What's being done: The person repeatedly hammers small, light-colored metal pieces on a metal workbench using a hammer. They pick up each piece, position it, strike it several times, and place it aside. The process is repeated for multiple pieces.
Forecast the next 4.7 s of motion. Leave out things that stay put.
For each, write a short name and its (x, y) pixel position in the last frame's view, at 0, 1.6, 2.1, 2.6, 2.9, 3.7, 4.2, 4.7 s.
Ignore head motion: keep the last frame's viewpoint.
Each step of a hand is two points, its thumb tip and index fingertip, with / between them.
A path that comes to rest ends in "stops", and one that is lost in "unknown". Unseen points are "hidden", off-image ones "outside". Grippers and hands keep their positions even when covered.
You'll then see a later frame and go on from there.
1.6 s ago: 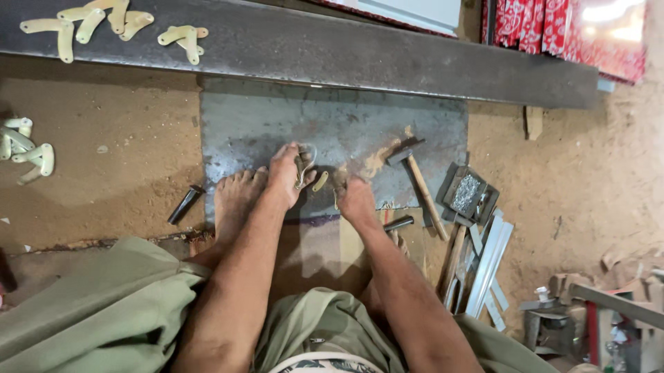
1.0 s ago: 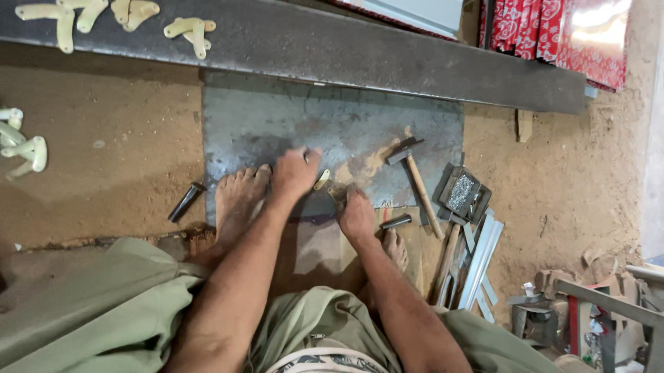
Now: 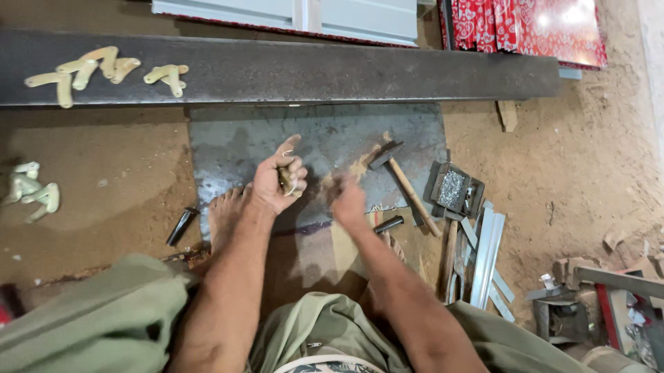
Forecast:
small steel nut: hidden hidden hidden hidden hidden hidden (489, 181) (435, 117)
right hand: (330, 182)/(332, 170) (616, 297)/(611, 290) (581, 306)/(581, 311) (540, 274)/(542, 277) (483, 205)/(480, 198) (463, 192)/(467, 189) (496, 187)/(492, 182) (442, 121)/(437, 112)

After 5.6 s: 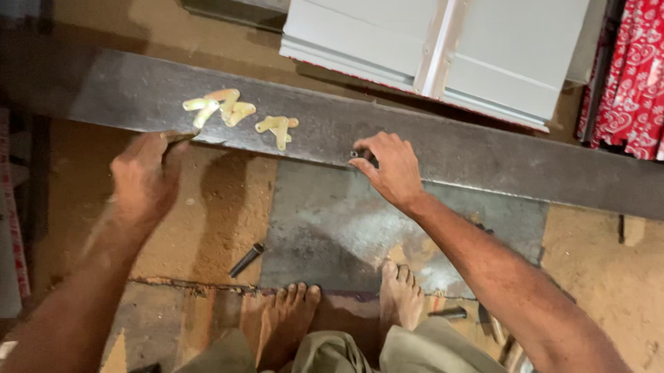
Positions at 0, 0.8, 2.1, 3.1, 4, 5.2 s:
wooden-handled hammer: (494, 316) (477, 260) (418, 158) (461, 143) (441, 177) (392, 179)
V-shaped brass hinge: (181, 137) (350, 146) (354, 150) (326, 253) stops
V-shaped brass hinge: (202, 109) (202, 109) (202, 109) (202, 106) (341, 147) (340, 150)
left hand: (188, 144)/(190, 135) (334, 152)/(335, 150) (339, 153)/(335, 155) (221, 143)/(203, 110) (330, 156)/(332, 154) (331, 156)/(333, 156)
right hand: (353, 161)/(359, 149) (474, 278)/(487, 275) (425, 201)/(434, 196) (458, 206)/(466, 210) (443, 222)/(456, 227) (425, 219)/(440, 222)

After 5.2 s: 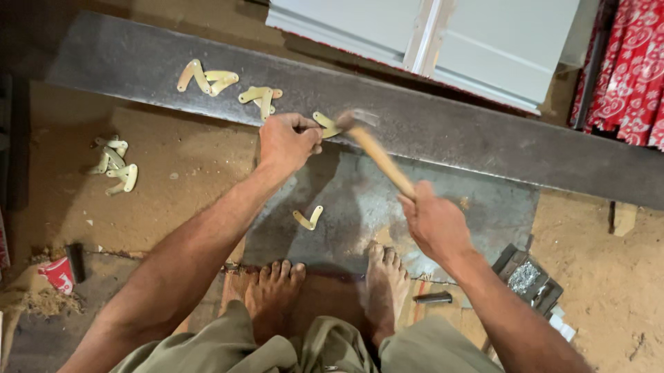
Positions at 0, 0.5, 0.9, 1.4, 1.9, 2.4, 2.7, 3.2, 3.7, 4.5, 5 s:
wooden-handled hammer: (376, 152) (444, 159) (434, 152) (433, 153) (434, 154) (428, 148) (376, 141) (419, 144) (437, 163) (434, 156) (433, 153)
V-shaped brass hinge: (327, 126) (300, 212) stops
V-shaped brass hinge: (194, 74) (194, 74) (191, 80) (283, 120) (330, 127) (329, 129) (329, 128) (334, 143) (317, 225) stops
V-shaped brass hinge: (221, 80) (221, 80) (221, 80) (221, 80) (221, 80) (221, 80) (221, 80) (221, 80) (225, 83) (323, 131) (325, 133)
left hand: (317, 131)/(318, 132) (262, 156)/(260, 144) (211, 127)/(191, 84) (268, 128)/(270, 127) (316, 133)/(317, 134) (317, 134)/(315, 134) (316, 135)/(309, 135) (318, 154)/(314, 149) (219, 127)/(225, 93) (311, 134)/(313, 138) (313, 136)/(314, 142)
right hand: (410, 197)/(425, 201) (441, 205)/(449, 206) (440, 198)/(432, 218) (437, 196)/(429, 215) (441, 197)/(435, 218) (436, 202)/(451, 205) (412, 197)/(432, 200) (425, 202)/(432, 204) (438, 210)/(441, 225) (438, 200)/(434, 221) (439, 201)/(437, 221)

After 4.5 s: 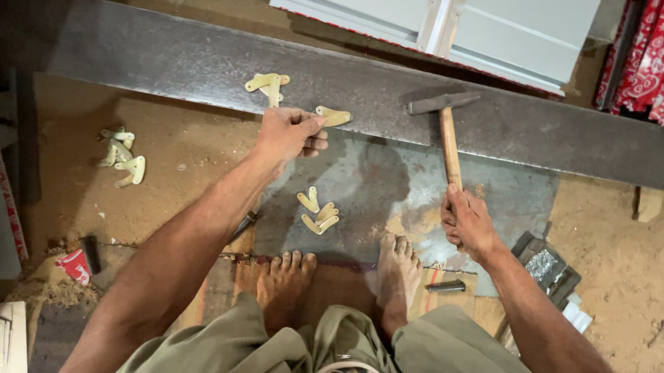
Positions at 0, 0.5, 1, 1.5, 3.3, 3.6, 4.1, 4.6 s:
wooden-handled hammer: (449, 140) (448, 138) (390, 140) (413, 126) (455, 146) (458, 142) (454, 142) (395, 139)
V-shaped brass hinge: (267, 84) (267, 84) (267, 84) (267, 84) (337, 99) (345, 105) (343, 110) (343, 111)
left hand: (320, 119)/(322, 124) (322, 121)/(324, 128) (326, 120)/(325, 129) (329, 130)/(330, 136) (315, 109)/(322, 113) (330, 112)/(333, 121) (327, 115)/(331, 122) (328, 117)/(331, 124)
right hand: (453, 187)/(448, 208) (454, 187)/(452, 208) (424, 183)/(443, 185) (430, 186)/(442, 194) (451, 182)/(461, 181) (465, 200)/(475, 203) (459, 193)/(470, 197) (423, 186)/(439, 187)

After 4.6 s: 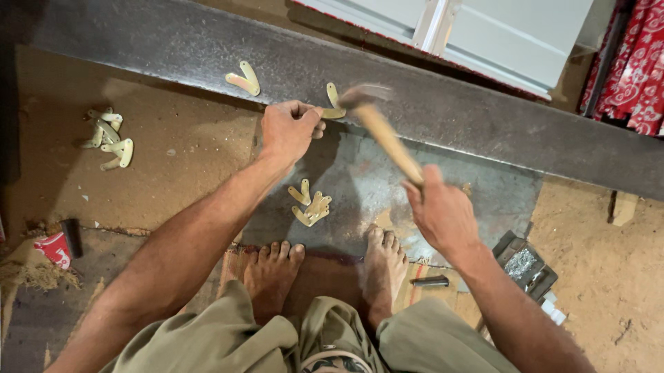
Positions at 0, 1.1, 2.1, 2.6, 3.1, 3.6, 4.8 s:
wooden-handled hammer: (384, 135) (432, 145) (432, 143) (376, 134) (432, 112) (445, 134) (436, 129)
V-shaped brass hinge: (333, 105) (336, 202) stops
V-shaped brass hinge: (246, 81) (242, 86) (330, 121) (331, 120) (340, 139) (343, 234) (343, 234)
V-shaped brass hinge: hidden hidden hidden hidden (96, 132) (84, 130) (324, 93)
left hand: (317, 109)/(320, 116) (225, 96)/(236, 83) (321, 108)/(320, 108) (318, 108)/(314, 98) (330, 130)/(326, 118) (121, 139)/(91, 127) (313, 94)/(315, 93)
right hand: (409, 183)/(426, 184) (432, 193)/(441, 201) (433, 190)/(445, 201) (412, 179)/(427, 186) (426, 176)/(432, 187) (440, 187)/(441, 207) (435, 181)/(445, 190)

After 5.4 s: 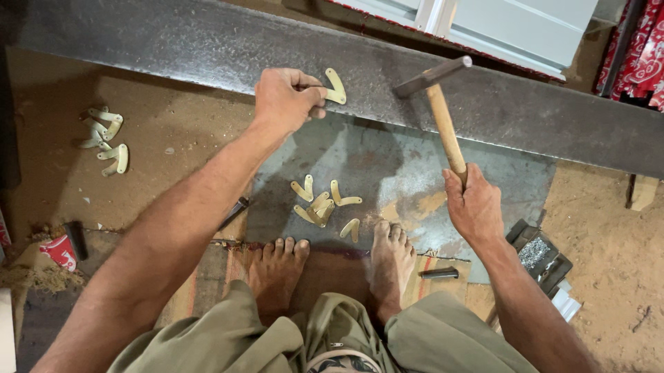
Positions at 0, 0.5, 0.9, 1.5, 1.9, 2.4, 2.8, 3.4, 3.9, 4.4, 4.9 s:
wooden-handled hammer: (442, 119) (382, 121) (381, 120) (456, 120) (456, 121) (455, 120) (457, 118) (458, 120) (420, 115) (455, 107) (449, 120)
V-shaped brass hinge: (335, 89) (332, 90) (330, 87) (238, 55) (200, 58) stops
V-shaped brass hinge: (116, 155) (116, 155) (116, 155) (116, 155) (116, 155) (112, 151) (186, 115) (332, 91) (334, 91) (335, 89) (250, 58)
left hand: (321, 90)/(320, 91) (324, 93)/(317, 98) (324, 93)/(317, 101) (231, 62)/(226, 60) (109, 146)/(99, 139) (118, 159)/(96, 148) (169, 127)/(165, 118) (315, 96)/(317, 97) (318, 95)/(318, 95) (316, 96)/(316, 99) (235, 71)/(237, 70)
right hand: (445, 170)/(458, 180) (412, 176)/(431, 184) (415, 170)/(433, 172) (446, 174)/(449, 188) (450, 174)/(448, 193) (447, 172)/(448, 190) (449, 171)/(450, 196) (451, 173)/(453, 190) (435, 178)/(454, 179) (441, 164)/(452, 166) (447, 172)/(451, 183)

